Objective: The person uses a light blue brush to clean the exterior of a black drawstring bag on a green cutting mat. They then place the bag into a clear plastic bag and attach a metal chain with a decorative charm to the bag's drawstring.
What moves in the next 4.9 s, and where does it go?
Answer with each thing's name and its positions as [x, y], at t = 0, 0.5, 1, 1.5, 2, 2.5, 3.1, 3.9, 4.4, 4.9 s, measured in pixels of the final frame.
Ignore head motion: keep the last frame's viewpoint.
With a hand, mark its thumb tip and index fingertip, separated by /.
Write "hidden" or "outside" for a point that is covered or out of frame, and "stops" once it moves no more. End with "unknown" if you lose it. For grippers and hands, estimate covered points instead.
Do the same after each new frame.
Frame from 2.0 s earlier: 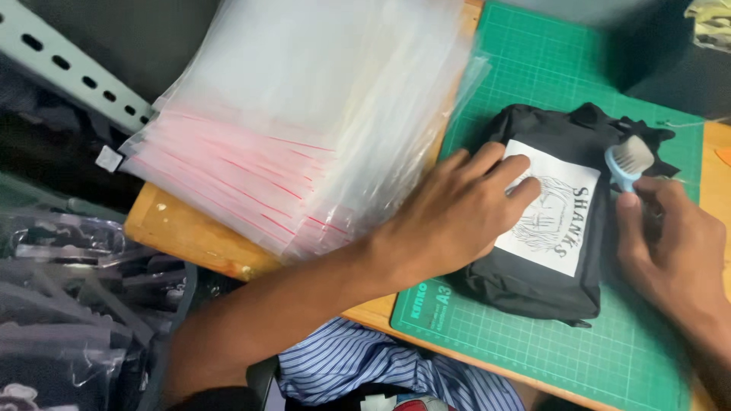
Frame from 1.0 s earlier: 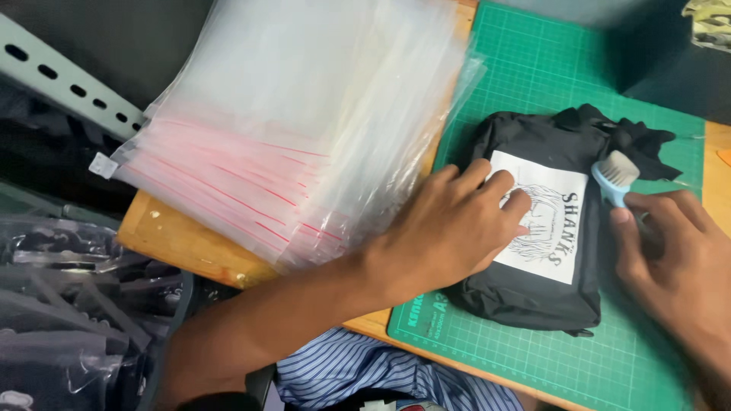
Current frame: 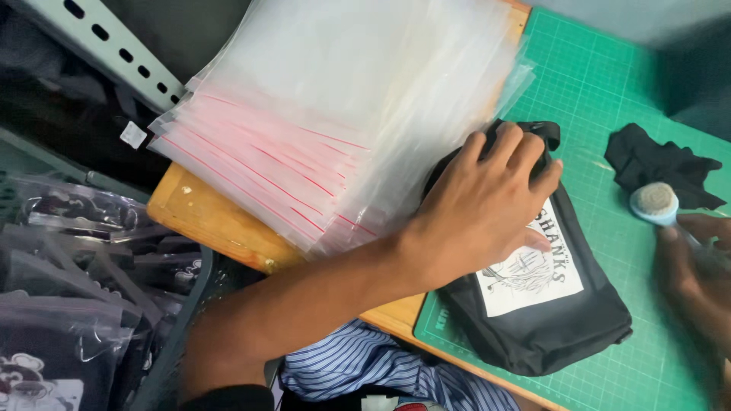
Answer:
black pouch with Shanks print: [528, 257] [531, 254] [532, 253] [613, 185] [583, 65] [571, 65] [590, 58] [564, 62] [588, 70] [588, 70]
light blue brush: [672, 221] outside stops
left hand: [546, 245]/[548, 161] [545, 212]/[525, 151] [541, 198]/[516, 137] [494, 127]/[536, 75] [534, 184]/[545, 102] [550, 207]/[576, 117] [586, 223]/[620, 145] [590, 180]/[588, 117] [478, 110]/[474, 53] [309, 176]/[294, 155]
right hand: [669, 226]/[674, 224] [636, 285]/[642, 251] [615, 340]/[600, 294] outside [649, 30]/outside [561, 76]/[592, 17] [525, 49]/outside [555, 57]/[581, 14] [538, 193]/[556, 119] [382, 203]/[375, 130]

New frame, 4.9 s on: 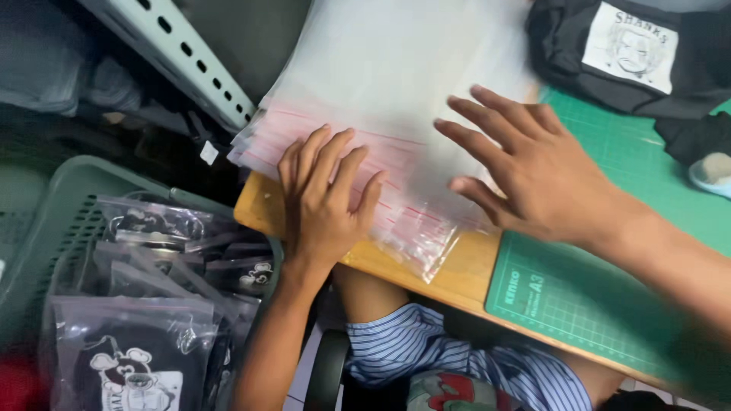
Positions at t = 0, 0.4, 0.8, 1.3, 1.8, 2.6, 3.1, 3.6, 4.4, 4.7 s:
light blue brush: [715, 176] [715, 176] [715, 176] [715, 176] outside outside stops
small black cloth: [694, 135] [694, 135] [694, 135] [694, 135] [694, 135] [721, 144] outside [694, 313] [723, 306] outside
clear plastic zip bag: hidden [380, 77] [395, 65] [478, 199] [582, 239] outside [669, 261] [689, 261] [669, 244] [666, 241]
left hand: [382, 171]/[367, 154] [369, 171]/[336, 145] [357, 167]/[244, 126] [454, 276]/[452, 274] [634, 329]/[661, 315] outside/[727, 338] [660, 374]/outside [568, 335]/[650, 282] [555, 310]/[593, 266] [552, 302]/[596, 277]
right hand: [451, 188]/[440, 124] [394, 149]/[385, 139] [471, 95]/[451, 116] [630, 194]/[649, 143] outside outside outside [711, 329]/[730, 338] outside outside

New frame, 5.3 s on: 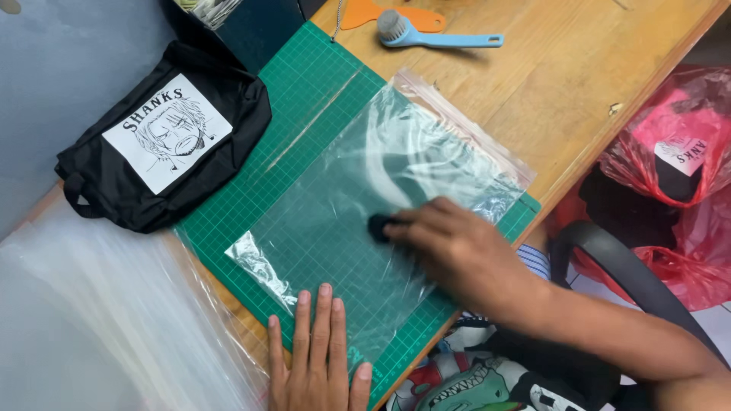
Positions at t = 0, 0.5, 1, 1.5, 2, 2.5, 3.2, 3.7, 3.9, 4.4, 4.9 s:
black pouch with Shanks print: [167, 137] [167, 137] [167, 137] [167, 137] [167, 137] [167, 137] [167, 137] [167, 137] [165, 140] [356, 223] [390, 232]
small black cloth: [383, 228] [310, 261] [372, 104] [272, 263] [289, 195] [420, 91] [472, 96] [507, 98] stops
clear plastic zip bag: [383, 211] [387, 211] [382, 216] [388, 201] [390, 224] [389, 211] [389, 213] [419, 222] stops
left hand: [370, 362]/[338, 301] [383, 376]/[370, 309] [377, 373]/[378, 313] [376, 364]/[379, 314] [376, 366]/[378, 313] [376, 363]/[378, 310] [376, 371]/[378, 319] [200, 268]/[150, 220] [139, 231]/[137, 214] [344, 355]/[341, 352] [395, 309]/[379, 236]
right hand: [404, 247]/[389, 230] [332, 283]/[317, 258] [400, 114]/[378, 98] [295, 272]/[279, 265] [317, 200]/[292, 189] [427, 108]/[425, 88] [464, 105]/[470, 87] [301, 154]/[248, 121] [252, 133]/[222, 127] [471, 167]/[453, 195] [488, 236]/[478, 217]

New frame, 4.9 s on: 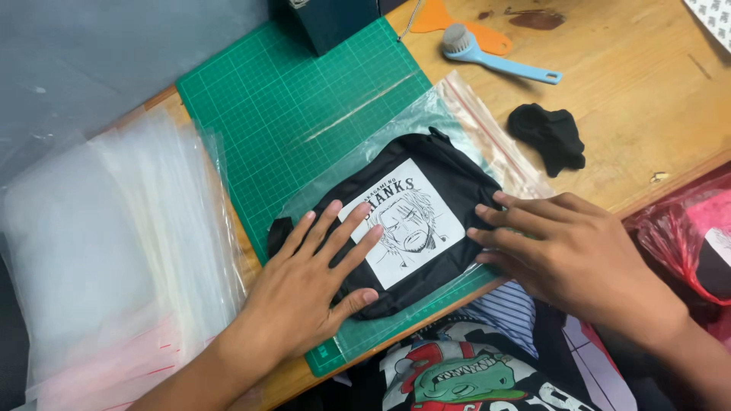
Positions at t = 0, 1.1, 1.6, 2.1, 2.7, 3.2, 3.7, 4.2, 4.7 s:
black pouch with Shanks print: [394, 226] [406, 236] [359, 208] [338, 220] [386, 221] [404, 220] [398, 207] [404, 212] [397, 210]
left hand: [376, 294]/[381, 226] [373, 231]/[341, 216] [302, 300]/[259, 298] [277, 349]/[284, 347] [302, 355]/[316, 357] [310, 345]/[304, 368] [363, 298]/[364, 286] [353, 303]/[360, 291] [324, 286]/[328, 280]
right hand: [481, 258]/[477, 238] [432, 157]/[413, 142] [453, 131]/[446, 111] [307, 356]/[301, 310] [340, 344]/[350, 324] [529, 140]/[529, 146] [496, 187]/[500, 200] [516, 151]/[514, 161] [380, 343]/[375, 282]

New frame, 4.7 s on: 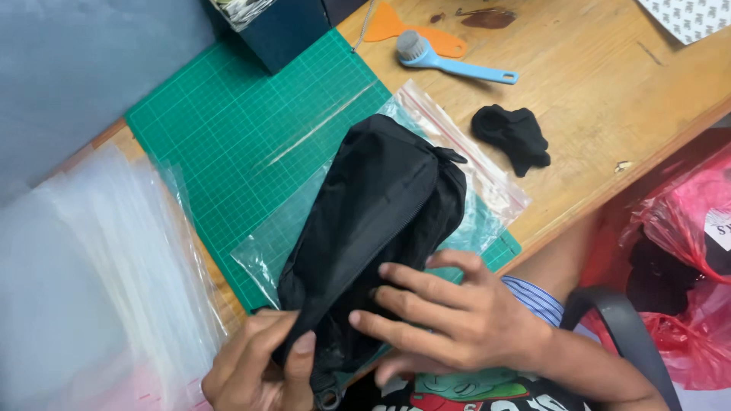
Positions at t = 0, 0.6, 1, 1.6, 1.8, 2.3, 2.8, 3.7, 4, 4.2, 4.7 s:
black pouch with Shanks print: [371, 234] [394, 228] [394, 234] [403, 239] [437, 262] [394, 242] [387, 250] [388, 240] stops
black strap with clips: hidden hidden hidden hidden hidden [494, 183] [549, 184] [509, 136] [468, 110] [443, 96] [438, 120]
left hand: [303, 328]/[308, 317] [287, 337]/[288, 310] [270, 329]/[272, 303] [252, 332]/[262, 305] [225, 344]/[261, 324] [299, 300]/[276, 254] [368, 323]/[374, 271] [408, 149]/[419, 143] [334, 93]/[338, 83] [263, 67]/[271, 55] [391, 135]/[388, 80]
right hand: [369, 378]/[355, 316] [355, 320]/[368, 283] [406, 339]/[368, 327] [554, 306]/[551, 235] [499, 292]/[499, 175] [450, 195]/[483, 206] [489, 185]/[514, 186] [558, 67]/[590, 67] [550, 76]/[573, 61] [546, 91]/[572, 69] [501, 114]/[502, 82]

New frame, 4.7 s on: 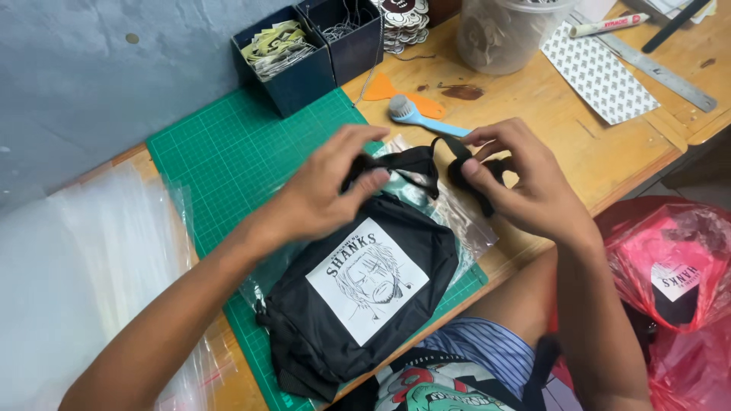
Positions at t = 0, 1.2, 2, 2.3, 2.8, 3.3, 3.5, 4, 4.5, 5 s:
black strap with clips: [420, 166] [397, 176] stops
skull and crossbones tag: hidden [402, 0] outside [368, 4] outside [342, 26] [345, 32] [356, 30] [373, 43] [362, 44]
metal ball chain: hidden hidden [362, 37] [362, 37] [362, 37] [361, 43] [362, 38] [380, 24] [395, 40] [361, 12]
left hand: [381, 170]/[381, 128] [399, 81]/[395, 74] [381, 50]/[360, 12] [358, 12]/outside outside [340, 34]/[332, 19] [343, 46]/[332, 30] [352, 44]/[349, 4] [370, 60]/[371, 27] [365, 48]/[371, 22]
right hand: [468, 161]/[470, 138] [405, 24]/[408, 34] outside [414, 12]/[413, 7] [380, 65]/[368, 51] [387, 61]/[380, 38] [394, 42]/[390, 12] [398, 28]/[390, 16] [408, 22]/[393, 18] [387, 41]/[377, 39]

